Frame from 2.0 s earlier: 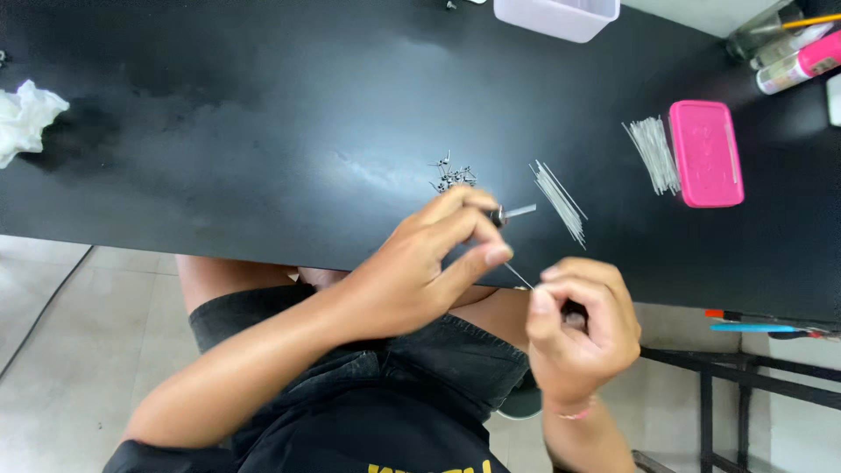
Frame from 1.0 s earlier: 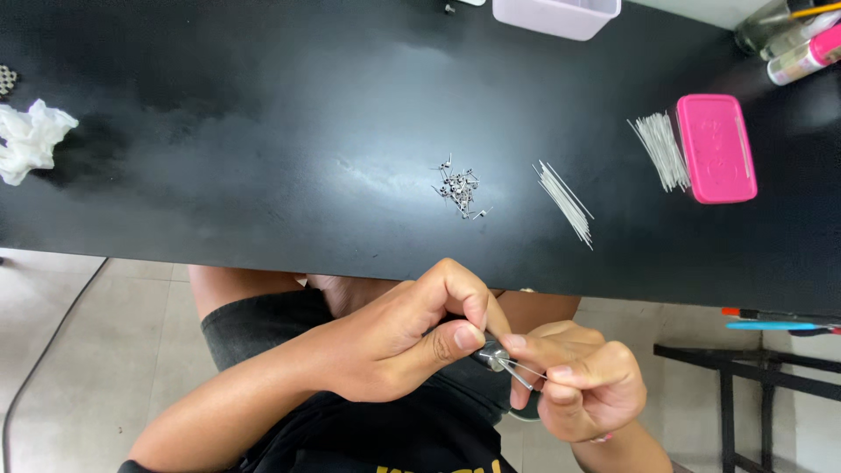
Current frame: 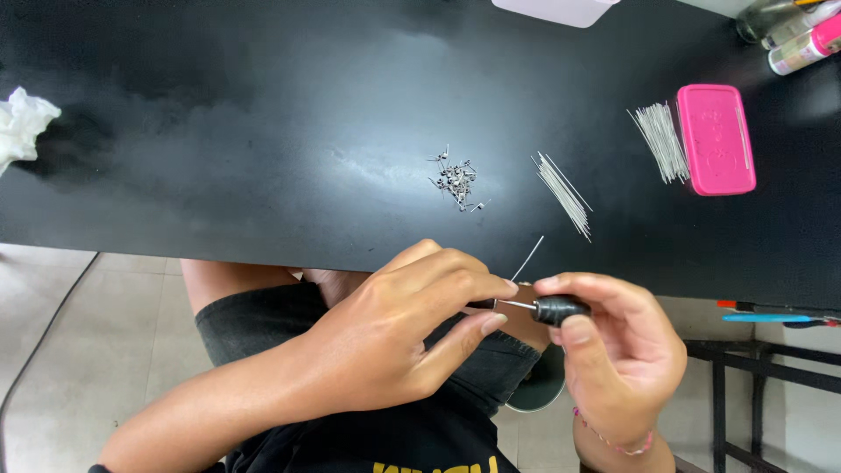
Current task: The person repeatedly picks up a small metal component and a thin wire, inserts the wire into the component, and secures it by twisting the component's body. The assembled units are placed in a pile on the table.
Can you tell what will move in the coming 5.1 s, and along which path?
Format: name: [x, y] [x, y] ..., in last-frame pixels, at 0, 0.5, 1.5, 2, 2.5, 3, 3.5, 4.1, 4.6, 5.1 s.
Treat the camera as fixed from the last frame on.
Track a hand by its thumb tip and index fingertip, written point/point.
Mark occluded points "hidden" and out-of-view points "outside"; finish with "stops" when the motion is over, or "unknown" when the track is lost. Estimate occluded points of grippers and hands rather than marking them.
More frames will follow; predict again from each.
black coiling tool with metal rod: [484, 304] [482, 307] [473, 289] [454, 278] [454, 291] [440, 274] [450, 290] [447, 289] [444, 288] [465, 296]
black winding cap: [560, 310] [530, 313] [526, 320] [526, 328] [523, 321] [520, 314] [528, 337] [516, 323] [530, 337] [522, 324]
thin silver wire: [527, 259] [515, 259] [530, 291] hidden hidden hidden hidden hidden hidden hidden
left hand: [495, 317]/[512, 289] [491, 317]/[508, 299] [494, 299]/[508, 284] [483, 290]/[468, 320] [485, 291]/[499, 296] [478, 292]/[472, 304] [470, 289]/[465, 318] [468, 292]/[486, 288] [474, 284]/[468, 311] [473, 293]/[497, 296]
right hand: [574, 318]/[581, 282] [532, 328]/[560, 304] [522, 330]/[538, 314] [555, 294]/[525, 264] [528, 322]/[514, 269] [506, 329]/[516, 294] [515, 331]/[510, 292] [501, 330]/[519, 307] [533, 333]/[516, 296] [513, 339]/[523, 290]

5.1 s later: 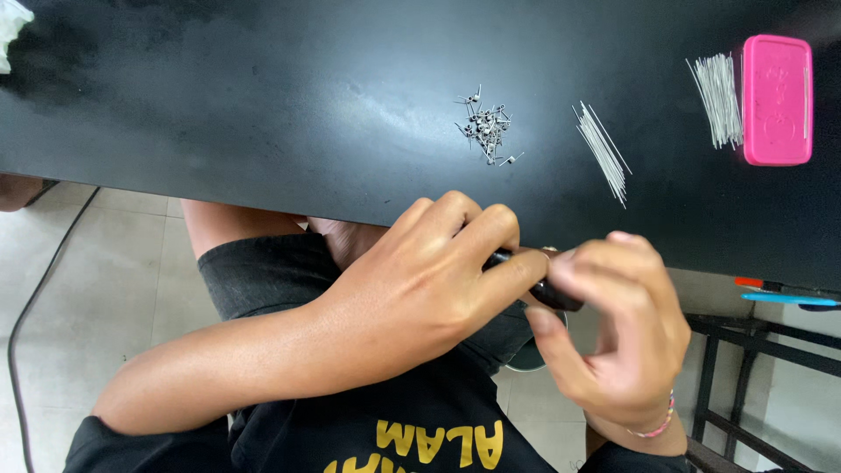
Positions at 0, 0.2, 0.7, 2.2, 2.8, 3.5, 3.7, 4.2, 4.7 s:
black coiling tool with metal rod: [499, 260] [493, 255] [477, 243] [515, 118] [533, 301] [542, 315] [544, 315] [530, 269] [539, 273]
black winding cap: [557, 294] [551, 285] [566, 306] [591, 240] [572, 324] [590, 303] [595, 297] [607, 282] [578, 282]
thin silver wire: hidden hidden hidden [544, 209] [562, 302] [563, 327] [547, 330] [585, 223] [565, 210]
left hand: [508, 256]/[536, 262] [514, 262]/[512, 265] [506, 247]/[503, 273] [531, 191]/[536, 133] [512, 280]/[513, 266] [530, 311]/[535, 300] [537, 320]/[581, 328] [536, 279]/[567, 261] [545, 290]/[571, 259]
right hand: [545, 310]/[560, 257] [538, 289]/[546, 263] [536, 297]/[539, 243] [579, 198]/[567, 221] [611, 306]/[608, 296] [584, 349]/[584, 336] [580, 337]/[580, 328] [623, 292]/[623, 257] [561, 294]/[610, 267]

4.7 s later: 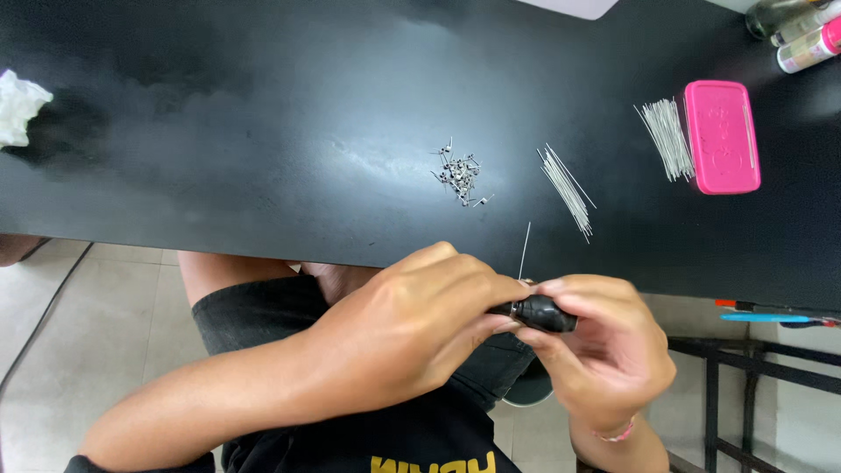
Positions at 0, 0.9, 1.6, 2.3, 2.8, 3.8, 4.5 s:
black coiling tool with metal rod: [502, 309] [475, 287] [488, 304] [471, 292] [482, 308] [452, 277] [479, 302]
black winding cap: [544, 314] [526, 310] [531, 329] [521, 316] [525, 334] [520, 322] [520, 330]
left hand: [508, 323]/[529, 295] [506, 296]/[498, 286] [498, 292]/[495, 304] [492, 297]/[490, 297] [506, 301]/[516, 295] [497, 297]/[465, 321] [494, 291]/[485, 313]
right hand: [530, 326]/[571, 299] [515, 311]/[531, 301] [551, 288]/[512, 268] [520, 328]/[520, 277] [549, 296]/[521, 255] [546, 292]/[531, 254] [546, 308]/[486, 261]

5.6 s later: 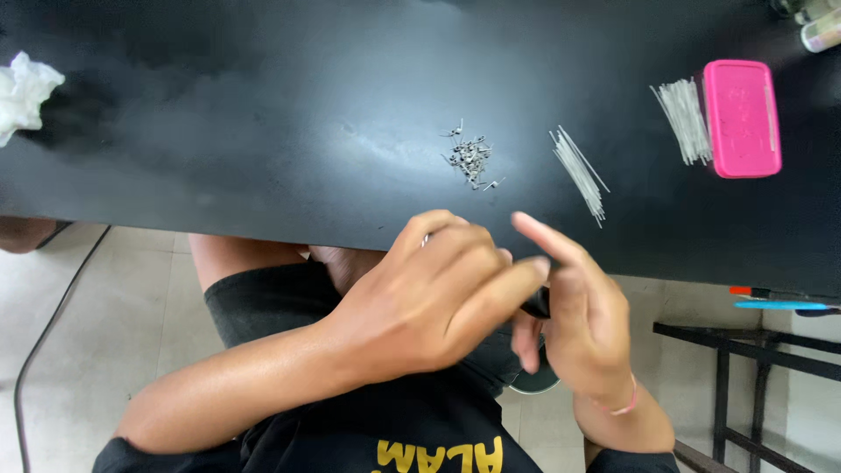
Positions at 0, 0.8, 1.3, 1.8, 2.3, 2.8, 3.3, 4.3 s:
black coiling tool with metal rod: hidden [464, 242] [460, 167] [482, 229] [506, 334] [506, 329] [513, 324] [523, 293]
black winding cap: [536, 302] [617, 223] [610, 211] hidden hidden hidden hidden [554, 297]
thin silver wire: hidden hidden hidden [541, 258] [541, 337] [539, 345] [516, 339] [538, 231]
left hand: [510, 276]/[529, 253] [475, 273]/[465, 236] [478, 189]/[447, 167] [488, 256]/[505, 211] [490, 315]/[490, 308] [489, 310]/[491, 307] [510, 333]/[553, 338] [522, 308]/[540, 276]
right hand: [560, 279]/[523, 223] [609, 233]/[591, 206] [603, 179]/[601, 190] [580, 285]/[571, 275] [588, 342]/[574, 336] [563, 360]/[565, 351] [556, 341]/[555, 335] [538, 306]/[571, 279]

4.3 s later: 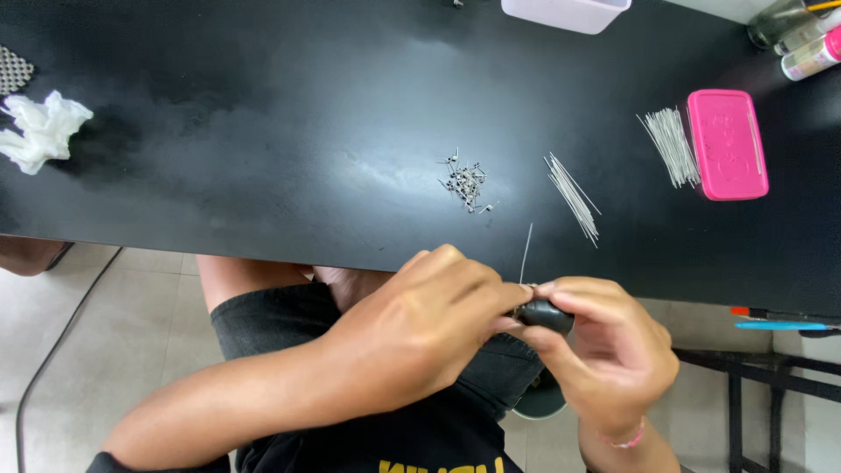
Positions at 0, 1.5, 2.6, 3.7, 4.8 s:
black coiling tool with metal rod: [513, 311] [481, 296] [460, 282] [478, 287] [483, 296]
black winding cap: [545, 315] [538, 342] [533, 336] [528, 308] [527, 325]
left hand: [512, 326]/[528, 295] [510, 289]/[498, 310] [509, 298]/[475, 318] [485, 294]/[497, 292] [490, 288]/[495, 296]
right hand: [531, 324]/[561, 299] [559, 301]/[524, 283] [559, 291]/[541, 258] [513, 325]/[526, 308] [566, 347]/[529, 274]

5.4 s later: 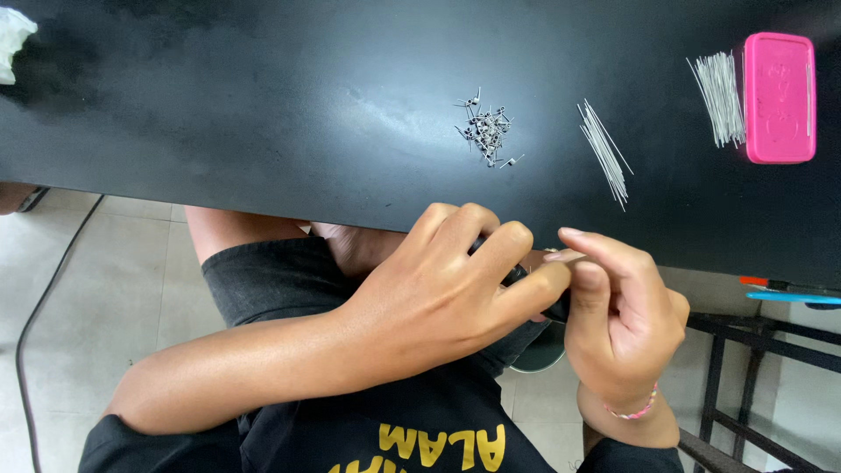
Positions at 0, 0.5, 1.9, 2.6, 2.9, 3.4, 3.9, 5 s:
black coiling tool with metal rod: [513, 275] hidden [496, 130] [536, 321] [540, 327] [555, 319] [530, 271] [499, 245]
black winding cap: [557, 307] [569, 296] [625, 216] [583, 338] [585, 350] [597, 315] [608, 284] [566, 292]
thin silver wire: hidden hidden hidden [574, 324] [569, 343] [556, 336] [588, 227] hidden
left hand: [535, 253]/[530, 266] [547, 272]/[574, 246] [513, 171]/[496, 130] [520, 288]/[522, 280] [527, 299]/[524, 296] [547, 325]/[595, 332] [543, 290]/[574, 257] [543, 258]/[524, 276]
right hand: [590, 260]/[573, 235] [593, 254]/[552, 197] [615, 171]/[614, 188] [638, 337]/[625, 321] [598, 351]/[609, 345] [597, 340]/[590, 328] [616, 301]/[638, 255] [560, 274]/[539, 284]

